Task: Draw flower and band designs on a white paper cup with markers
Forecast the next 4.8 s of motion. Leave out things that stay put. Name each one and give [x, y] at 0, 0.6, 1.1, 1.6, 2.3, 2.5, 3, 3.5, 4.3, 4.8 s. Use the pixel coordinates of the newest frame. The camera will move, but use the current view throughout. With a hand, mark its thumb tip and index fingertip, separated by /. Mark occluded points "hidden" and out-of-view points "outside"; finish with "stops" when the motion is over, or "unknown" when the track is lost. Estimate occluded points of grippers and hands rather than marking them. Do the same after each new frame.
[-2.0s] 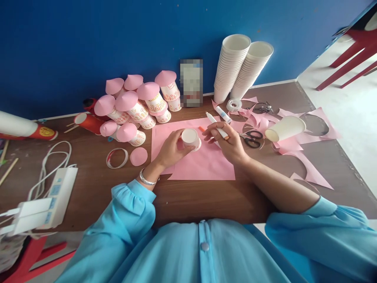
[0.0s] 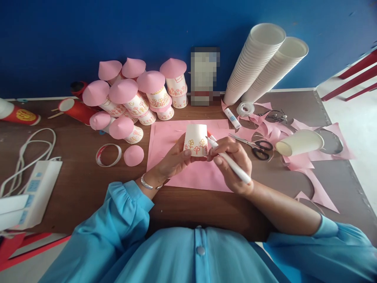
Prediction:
white marker with orange end: [230, 161] [235, 170] [235, 176] [231, 180] [230, 180] [229, 180] [234, 180] [229, 180] stops
left hand: [192, 150]/[201, 138] [199, 162]/[206, 148] [198, 162]/[205, 144] [200, 163]/[204, 144] [200, 164]/[204, 144] [200, 163]/[203, 146] [200, 163]/[204, 141] [200, 162]/[203, 145] stops
right hand: [215, 159]/[215, 157] [217, 166]/[214, 160] [214, 170]/[211, 165] [208, 168]/[208, 169] [206, 167]/[205, 169] [206, 167]/[205, 169] [209, 169]/[208, 169] [206, 168]/[205, 169] [205, 163]/[205, 166] [208, 161]/[207, 166]

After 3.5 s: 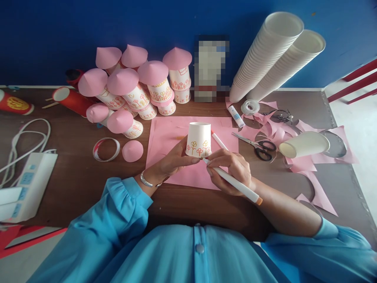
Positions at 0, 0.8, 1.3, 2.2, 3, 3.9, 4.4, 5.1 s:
white marker with orange end: [232, 181] [229, 178] [232, 179] [234, 180] [230, 178] [240, 171] [232, 177] [240, 174]
left hand: [202, 161]/[205, 143] [204, 161]/[208, 142] [204, 161]/[207, 145] [203, 161]/[206, 136] stops
right hand: [208, 167]/[208, 168] [207, 162]/[207, 165] [210, 160]/[210, 165] [209, 165]/[211, 168] [207, 163]/[208, 167] [215, 158]/[218, 156] [206, 165]/[207, 167] [219, 158]/[215, 156]

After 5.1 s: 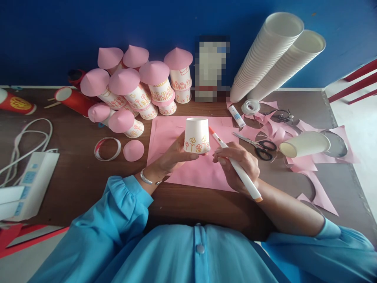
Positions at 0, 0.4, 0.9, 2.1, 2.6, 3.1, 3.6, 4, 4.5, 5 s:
white marker with orange end: [241, 173] [229, 154] [225, 159] [230, 174] [233, 177] [231, 177] [229, 176] [228, 176] [234, 155] [226, 153]
left hand: [200, 156]/[204, 136] [198, 151]/[206, 134] [204, 160]/[207, 139] [203, 159]/[209, 142] [202, 159]/[206, 141] [202, 160]/[204, 140] [203, 161]/[205, 138] [203, 162]/[205, 140] [197, 156]/[204, 139] [203, 162]/[207, 137]
right hand: [220, 157]/[215, 155] [208, 153]/[218, 133] [207, 157]/[211, 136] [213, 163]/[214, 167] [216, 164]/[215, 169] [215, 166]/[214, 170] [213, 164]/[214, 169] [210, 166]/[211, 169] [217, 152]/[218, 142] [207, 154]/[210, 140]

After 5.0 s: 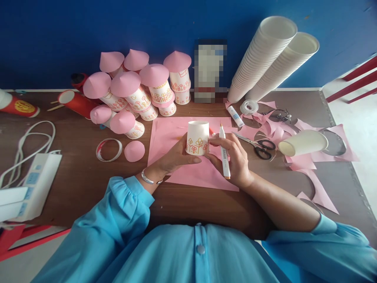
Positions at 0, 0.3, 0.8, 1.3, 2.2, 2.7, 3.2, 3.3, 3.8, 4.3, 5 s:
white marker with orange end: [224, 152] [223, 154] [233, 169] [231, 170] [232, 168] [235, 173] [232, 171] [232, 171] [235, 173] [233, 149] [224, 145]
left hand: [203, 161]/[206, 137] [203, 161]/[203, 139] [198, 154]/[203, 135] [197, 155]/[203, 142] [196, 154]/[204, 138] [196, 157]/[202, 142] [197, 159]/[202, 143] [198, 159]/[203, 142] [199, 160]/[203, 144] [196, 156]/[202, 134] [204, 166]/[207, 136]
right hand: [206, 153]/[209, 140] [204, 154]/[206, 141] [217, 163]/[211, 153] [215, 163]/[217, 166] [217, 161]/[217, 162] [220, 164]/[218, 169] [218, 162]/[217, 167] [217, 162]/[217, 167] [219, 166]/[218, 169] [211, 154]/[216, 138] [200, 157]/[211, 134]

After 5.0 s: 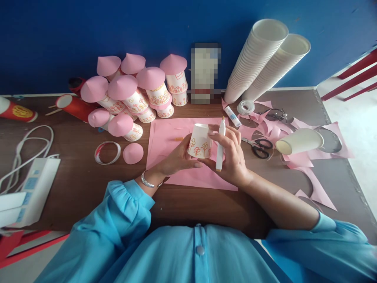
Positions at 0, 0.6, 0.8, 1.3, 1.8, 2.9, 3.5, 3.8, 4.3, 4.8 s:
white paper cup with flower drawings: [200, 141] [195, 137] [194, 137] [194, 137] [194, 137] [195, 138] [195, 138] [194, 138] stops
white marker with orange end: [221, 145] [236, 159] [235, 164] [227, 169] [227, 166] [226, 170] [236, 157] [219, 144] [224, 141] [221, 171]
left hand: [202, 166]/[204, 136] [199, 155]/[203, 137] [199, 155]/[204, 135] [199, 157]/[201, 143] [200, 157]/[205, 134] [201, 159]/[200, 136] [202, 161]/[200, 134] [200, 158]/[199, 135] [201, 157]/[200, 138] [202, 156]/[199, 134]
right hand: [198, 158]/[208, 135] [227, 158]/[217, 138] [218, 160]/[212, 158] [211, 164]/[209, 165] [213, 160]/[211, 162] [211, 162]/[208, 165] [220, 156]/[216, 148] [200, 158]/[207, 136] [206, 154]/[213, 131] [211, 164]/[206, 163]

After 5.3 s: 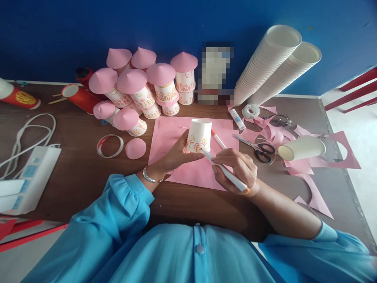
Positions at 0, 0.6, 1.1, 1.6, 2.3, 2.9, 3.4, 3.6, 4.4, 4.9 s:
white marker with orange end: [226, 171] [226, 170] [232, 173] [228, 170] [233, 174] [222, 143] [230, 138] [240, 144] [230, 167] [231, 165]
left hand: [207, 156]/[205, 134] [207, 155]/[202, 135] [206, 153]/[203, 135] [206, 155]/[201, 134] [207, 155]/[202, 134] [207, 159]/[204, 135] [199, 154]/[209, 139] [200, 153]/[204, 134] stops
right hand: [215, 163]/[211, 162] [216, 162]/[212, 161] [220, 164]/[216, 166] [217, 163]/[213, 163] [222, 164]/[217, 165] [202, 158]/[211, 137] [206, 158]/[218, 133] [221, 154]/[227, 131] [219, 162]/[214, 162] [219, 160]/[215, 159]

